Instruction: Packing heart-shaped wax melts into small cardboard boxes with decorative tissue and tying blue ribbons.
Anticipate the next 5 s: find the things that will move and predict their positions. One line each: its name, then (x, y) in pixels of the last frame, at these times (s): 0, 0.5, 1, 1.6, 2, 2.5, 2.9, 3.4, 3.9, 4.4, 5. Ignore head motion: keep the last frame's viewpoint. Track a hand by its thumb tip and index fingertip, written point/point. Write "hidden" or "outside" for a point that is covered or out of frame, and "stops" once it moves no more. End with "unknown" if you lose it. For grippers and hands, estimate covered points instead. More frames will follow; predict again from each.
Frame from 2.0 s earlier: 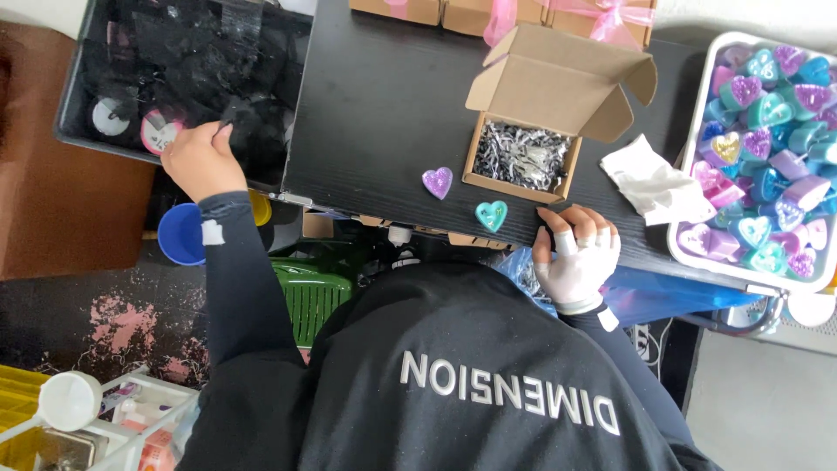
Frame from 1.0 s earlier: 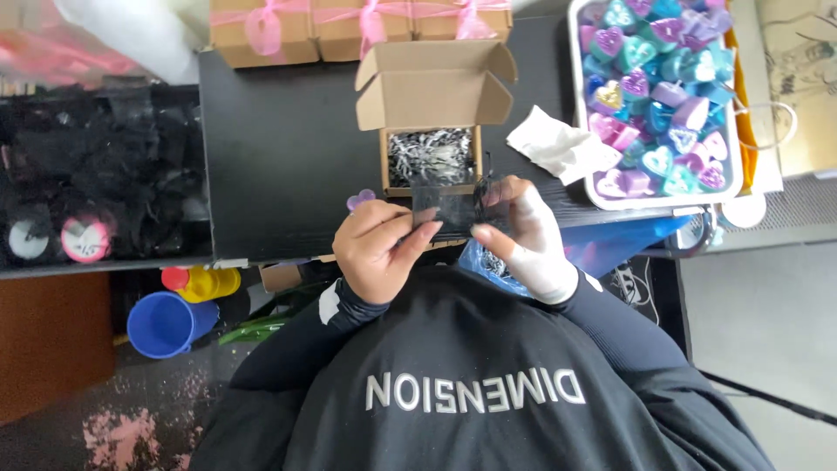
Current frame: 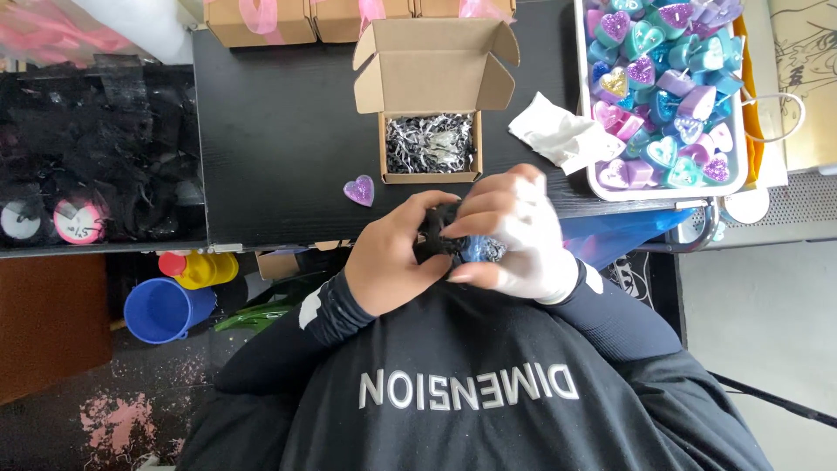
teal heart wax melt: (417, 211) (417, 211) (452, 210) (545, 185) (522, 183) (506, 199) (498, 196) (492, 185) (503, 193) (505, 195) (503, 185)
black organza drawstring pouch: (445, 235) (379, 249) (415, 246) (499, 209) (497, 203) (492, 199) (487, 201) (482, 198) (494, 200) (495, 205) (497, 212)
left hand: (449, 257)/(448, 197) (397, 268)/(384, 202) (431, 272)/(416, 203) (509, 233)/(504, 163) (511, 227)/(499, 155) (504, 220)/(499, 155) (500, 216)/(499, 159) (502, 210)/(494, 164) (498, 199)/(497, 170) (499, 187)/(491, 176) (482, 186)/(489, 182)
right hand: (446, 278)/(455, 234) (423, 249)/(433, 207) (435, 242)/(442, 190) (525, 214)/(537, 162) (525, 203)/(519, 162) (510, 219)/(503, 178) (495, 225)/(501, 176) (491, 198)/(502, 194) (505, 173)/(515, 170) (506, 171)/(511, 168) (511, 207)/(523, 155)

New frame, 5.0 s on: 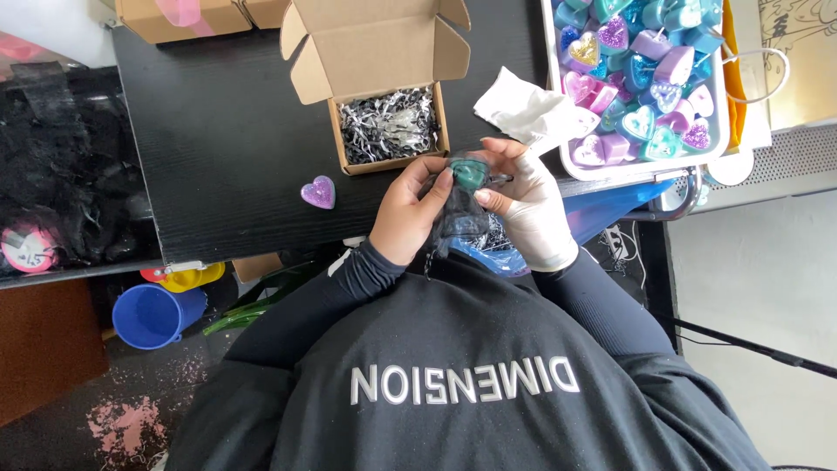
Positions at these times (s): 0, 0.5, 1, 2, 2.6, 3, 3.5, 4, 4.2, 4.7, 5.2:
teal heart wax melt: (468, 174) (466, 176) (463, 188) (456, 181) (462, 199) (458, 191) (466, 195) (461, 210) (459, 206) (448, 216) (449, 214)
black organza drawstring pouch: (464, 203) (462, 208) (460, 212) (458, 207) (459, 219) (458, 211) (467, 203) (472, 219) (466, 218) (449, 215) (449, 208)
left hand: (447, 177)/(456, 172) (450, 184)/(455, 173) (445, 183)/(451, 177) (451, 190)/(448, 171) (444, 186)/(453, 188) (441, 175)/(446, 182) (450, 167)/(446, 170) (449, 174)/(446, 174) (449, 181)/(449, 179) (446, 208)/(435, 198) (443, 187)/(433, 180)
right hand: (476, 198)/(485, 141) (481, 197)/(495, 186) (480, 192)/(491, 177) (474, 175)/(479, 167) (477, 192)/(481, 170) (482, 181)/(475, 177) (477, 169)/(467, 175) (487, 184)/(469, 190) (479, 189)/(468, 185) (466, 193)/(464, 197) (467, 189)/(459, 192)

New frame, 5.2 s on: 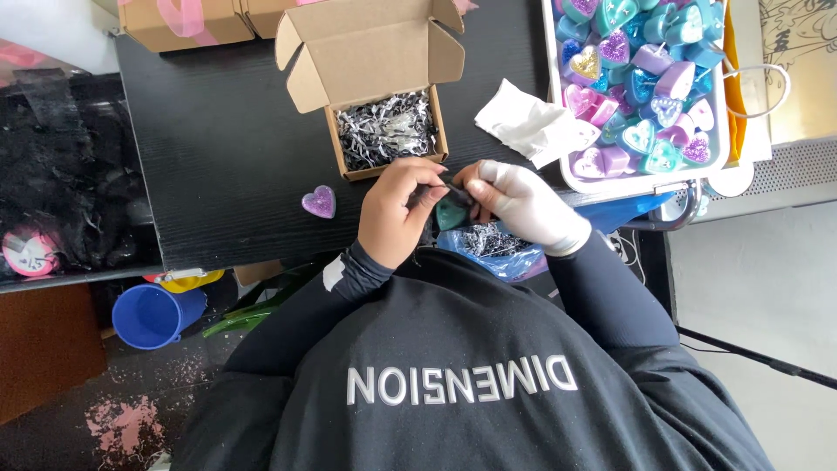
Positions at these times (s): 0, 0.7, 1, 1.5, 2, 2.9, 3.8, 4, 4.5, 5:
teal heart wax melt: (450, 213) (451, 206) (452, 199) (453, 197) (455, 201) (461, 232) (433, 209) (426, 206) (443, 105) (375, 129)
black organza drawstring pouch: (450, 207) (455, 197) (458, 192) (458, 193) (459, 201) (461, 227) (432, 209) (426, 207) (446, 106) (376, 129)
black organza drawstring pouch: hidden hidden hidden hidden hidden (420, 272) (411, 260) (408, 262) (374, 248) (355, 255)
left hand: (444, 186)/(435, 179) (413, 184)/(404, 175) (415, 191)/(406, 184) (415, 196)/(407, 190) (415, 194)/(408, 186) (464, 254)/(461, 220) (439, 228)/(413, 163) (436, 232)/(407, 164) (407, 240)/(388, 192) (388, 251)/(381, 215)
right hand: (468, 189)/(460, 192) (515, 178)/(521, 163) (504, 189)/(509, 158) (459, 208)/(479, 143) (475, 191)/(487, 180) (473, 207)/(477, 204) (466, 213)/(433, 205) (435, 228)/(427, 199) (453, 113)/(464, 86) (381, 131)/(402, 109)

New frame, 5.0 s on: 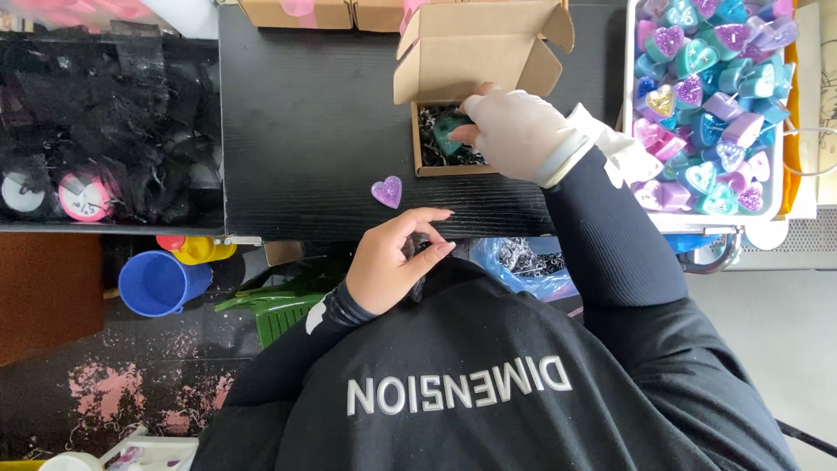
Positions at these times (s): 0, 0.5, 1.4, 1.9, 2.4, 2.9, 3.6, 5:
purple glitter heart wax melt: (387, 191) (387, 191) (395, 190) (498, 230) (524, 226) (531, 244) (517, 221) (480, 208)
black organza drawstring pouch: (415, 247) (414, 244) (386, 210) (470, 235) (476, 223) (463, 213) (459, 212) (473, 210)
left hand: (448, 250)/(446, 214) (447, 245)/(448, 215) (415, 208)/(385, 175) (499, 254)/(502, 201) (502, 255)/(490, 165) (414, 170)/(435, 155) (460, 220)/(430, 178) (482, 224)/(486, 170)
right hand: (456, 135)/(477, 118) (450, 136)/(456, 111) (487, 216)/(489, 199) (508, 248)/(494, 188) (528, 245)/(511, 204) (541, 262)/(519, 223) (529, 241)/(505, 205) (482, 235)/(486, 192)

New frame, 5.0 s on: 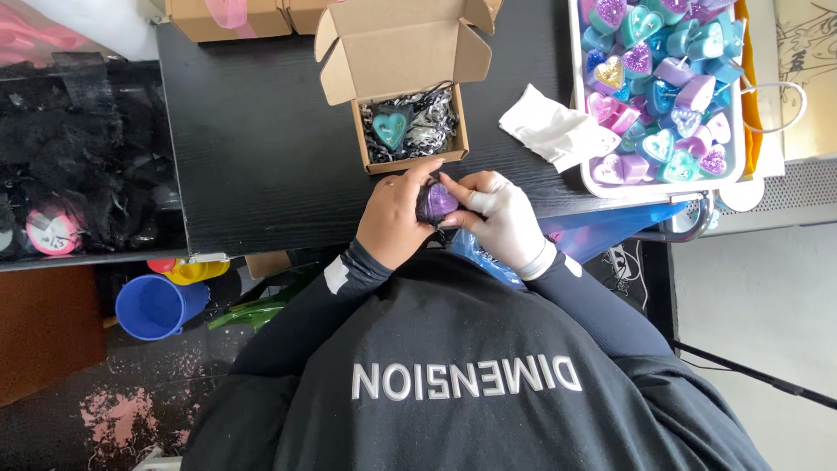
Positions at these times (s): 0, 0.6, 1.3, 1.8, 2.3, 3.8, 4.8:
black organza drawstring pouch: (433, 204) (436, 199) (434, 193) (436, 186) (445, 184) (452, 194) (454, 188)
left hand: (445, 217)/(438, 162) (435, 204)/(426, 154) (448, 206)/(438, 172) (414, 178)/(415, 151) (437, 188)/(424, 140) (415, 172)/(404, 167) (437, 205)/(408, 150)
right hand: (445, 228)/(444, 184) (426, 223)/(443, 191) (458, 186)/(462, 181) (468, 175)/(465, 177) (457, 185)/(468, 160) (498, 185)/(503, 170) (475, 184)/(464, 173)

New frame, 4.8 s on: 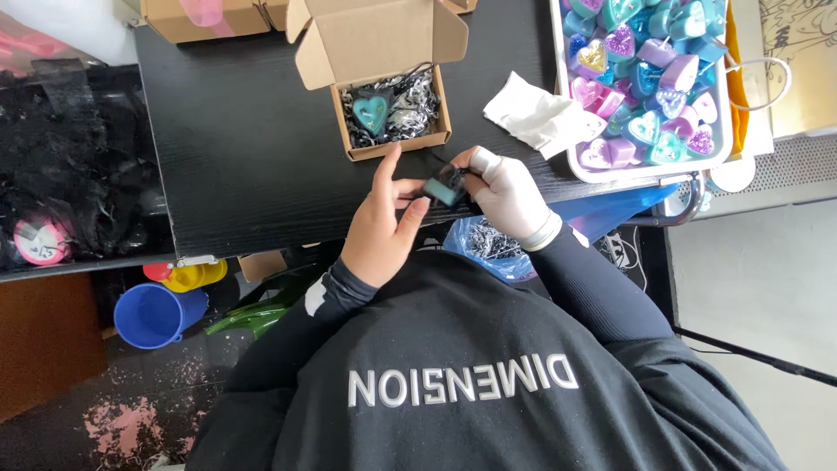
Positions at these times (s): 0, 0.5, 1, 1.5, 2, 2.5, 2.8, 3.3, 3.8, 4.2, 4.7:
purple glitter heart wax melt: (441, 192) (447, 205) (452, 197) (444, 217) (433, 206) (435, 213) (421, 200) (380, 108) (416, 142) (436, 164) (439, 145)
black organza drawstring pouch: (443, 184) (449, 194) (452, 192) (449, 216) (435, 204) (435, 213) (422, 200) (383, 109) (417, 140) (438, 162) (440, 145)
open cardboard box with shredded paper: (390, 102) (390, 102) (390, 102) (390, 102) (390, 102) (390, 102) (390, 102) (380, 103) (402, 123) (423, 151) (415, 136)
left hand: (427, 202)/(396, 148) (428, 204)/(434, 174) (433, 216)/(431, 169) (445, 230)/(431, 174) (441, 226)/(420, 166) (444, 239)/(438, 184) (432, 223)/(423, 172) (401, 124)/(374, 64) (437, 162)/(408, 121) (453, 183)/(431, 143) (454, 165)/(427, 134)
right hand: (466, 179)/(453, 168) (463, 178)/(452, 166) (462, 180)/(447, 157) (461, 187)/(460, 181) (451, 194)/(443, 190) (450, 234)/(449, 208) (457, 207)/(442, 200) (418, 103)/(398, 86) (444, 147)/(435, 128) (460, 167)/(456, 152) (472, 187)/(468, 176)

